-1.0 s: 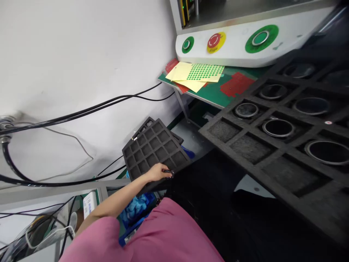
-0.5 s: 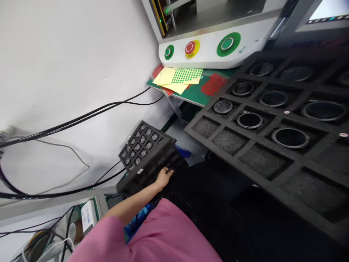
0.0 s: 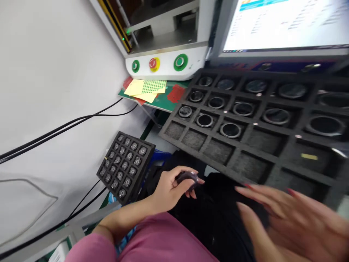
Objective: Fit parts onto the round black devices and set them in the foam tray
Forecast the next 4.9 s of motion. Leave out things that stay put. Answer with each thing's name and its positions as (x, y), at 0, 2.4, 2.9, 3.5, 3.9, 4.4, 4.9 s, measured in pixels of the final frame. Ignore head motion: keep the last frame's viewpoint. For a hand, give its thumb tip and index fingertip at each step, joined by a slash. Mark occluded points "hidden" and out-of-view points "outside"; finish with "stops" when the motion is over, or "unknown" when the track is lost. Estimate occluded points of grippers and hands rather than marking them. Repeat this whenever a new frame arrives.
round black device: (187, 180) (224, 101) stops
round black device: (142, 151) (142, 151) (142, 152) (213, 181) (226, 189) (230, 176) (234, 178)
clear protective film: hidden hidden hidden (216, 184) (241, 199) (287, 206) (323, 211)
small red tape piece: hidden hidden hidden (249, 169) (255, 187) outside outside
left hand: (196, 180)/(195, 176) (141, 145)/(139, 144) (144, 149)/(141, 147) (220, 191)/(219, 178) (239, 201)/(244, 182) (245, 188)/(245, 172) (253, 194)/(245, 182)

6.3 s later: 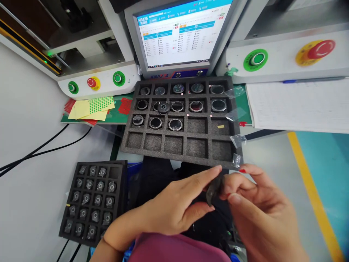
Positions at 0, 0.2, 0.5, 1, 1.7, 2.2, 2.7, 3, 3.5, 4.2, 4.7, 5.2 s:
round black device: (214, 188) (216, 193) (214, 198) (212, 198) (213, 199) (217, 214) (214, 202) (220, 201) (221, 197) (225, 202) (217, 199) (223, 207)
small red tape piece: hidden (226, 202) (225, 205) (221, 207) hidden hidden (216, 202) (220, 197) (225, 195) (222, 196) (220, 197) (222, 187)
small red tape piece: (243, 171) (241, 177) (240, 180) (238, 184) (238, 183) (224, 175) (217, 170) (237, 176) (243, 181) (247, 192) (244, 192) (243, 184)
left hand: (214, 214)/(227, 170) (222, 225)/(223, 176) (223, 227)/(222, 184) (216, 218)/(225, 185) (212, 211)/(227, 184) (219, 231)/(241, 195) (219, 245)/(224, 182) (218, 219)/(229, 187) (226, 206)/(223, 211) (219, 209)/(217, 202) (220, 210)/(216, 201) (217, 214)/(222, 197)
right hand: (225, 190)/(238, 171) (224, 195)/(234, 175) (223, 200)/(234, 180) (216, 198)/(234, 183) (212, 210)/(233, 185) (223, 215)/(222, 176) (233, 200)/(218, 171) (229, 196)/(238, 178) (226, 196)/(244, 183) (218, 198)/(242, 192) (219, 199)/(246, 195) (235, 205)/(242, 185)

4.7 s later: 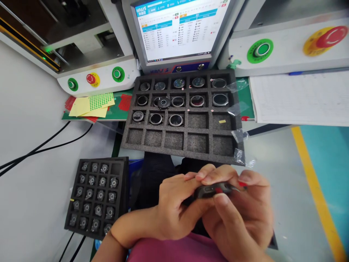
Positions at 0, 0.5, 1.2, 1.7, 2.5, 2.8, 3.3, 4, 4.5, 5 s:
round black device: (164, 103) (164, 103) (164, 103) (164, 103) (167, 95) (219, 165) (232, 188) (240, 195) (246, 203) (244, 200)
round black device: (215, 191) (221, 199) (223, 169) (168, 79) stops
small red tape piece: (219, 190) (221, 180) (223, 168) hidden hidden hidden hidden hidden hidden hidden
small red tape piece: (242, 184) (241, 175) (248, 166) (281, 171) (248, 181) (235, 186) (264, 207) (271, 212) (262, 215) hidden
left hand: (218, 202)/(215, 194) (216, 206)/(221, 190) (222, 179)/(221, 177) (169, 82)/(166, 83) (179, 93)/(172, 100) (225, 156)/(227, 153) (247, 217)/(253, 173) (247, 223)/(253, 174) (259, 234)/(276, 182) (252, 225)/(281, 181)
right hand: (218, 191)/(244, 186) (233, 197)/(241, 177) (224, 165)/(243, 160) (277, 170)/(280, 177) (279, 188)/(289, 198) (235, 182)/(240, 191) (262, 202)/(261, 210) (262, 201)/(265, 211) (260, 209)/(258, 221) (246, 210)/(258, 219)

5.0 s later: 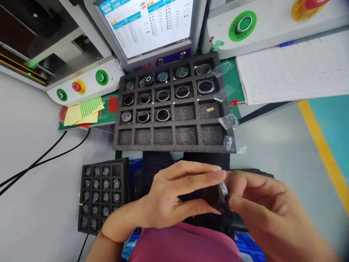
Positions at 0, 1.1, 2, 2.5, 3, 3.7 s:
round black device: (218, 192) (208, 179) (240, 208) (234, 196) (227, 190) (212, 194)
small red tape piece: hidden (207, 168) (228, 184) (243, 196) (235, 187) hidden
left hand: (225, 216)/(240, 171) (204, 179)/(225, 173) (225, 215)/(256, 181) (225, 204)/(239, 177) (221, 200)/(234, 173) (204, 197)/(222, 174)
right hand: (219, 202)/(232, 210) (231, 176)/(216, 156) (251, 207)/(249, 205) (276, 213)/(247, 191) (234, 190)/(232, 184) (223, 193)/(219, 190)

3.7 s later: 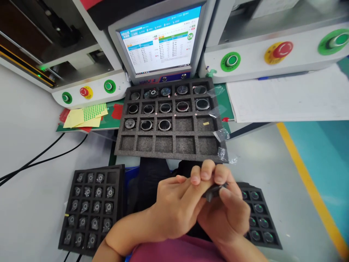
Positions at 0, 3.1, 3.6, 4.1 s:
left hand: (207, 196)/(222, 176) (154, 100)/(154, 92) stops

